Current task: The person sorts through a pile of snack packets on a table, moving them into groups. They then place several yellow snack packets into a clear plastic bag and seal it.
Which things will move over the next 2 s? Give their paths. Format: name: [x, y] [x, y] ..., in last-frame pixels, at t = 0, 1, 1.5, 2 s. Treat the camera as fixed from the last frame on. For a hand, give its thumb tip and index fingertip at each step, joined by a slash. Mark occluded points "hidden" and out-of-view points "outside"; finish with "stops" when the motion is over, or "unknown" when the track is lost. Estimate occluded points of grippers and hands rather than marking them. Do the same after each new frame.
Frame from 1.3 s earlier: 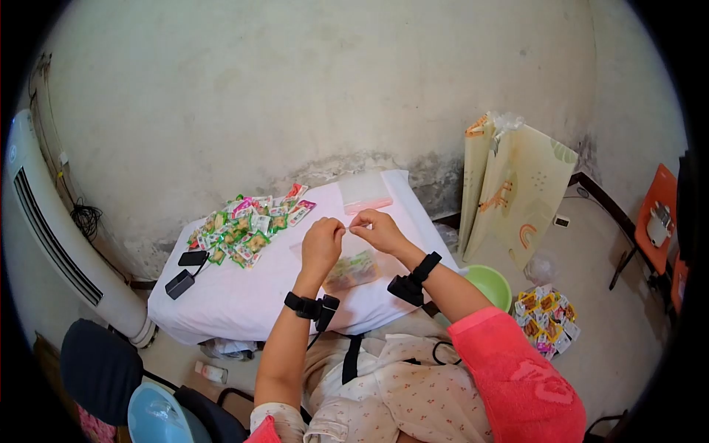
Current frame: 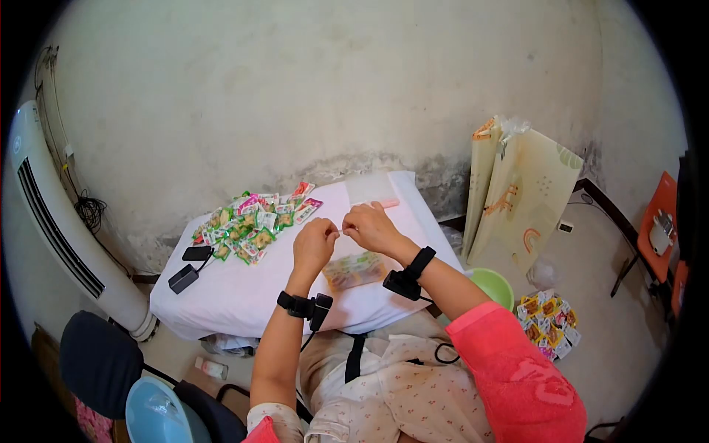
left hand: [336, 232]/[332, 232] [317, 237]/[313, 236] [307, 238]/[304, 238] [302, 234]/[302, 237]

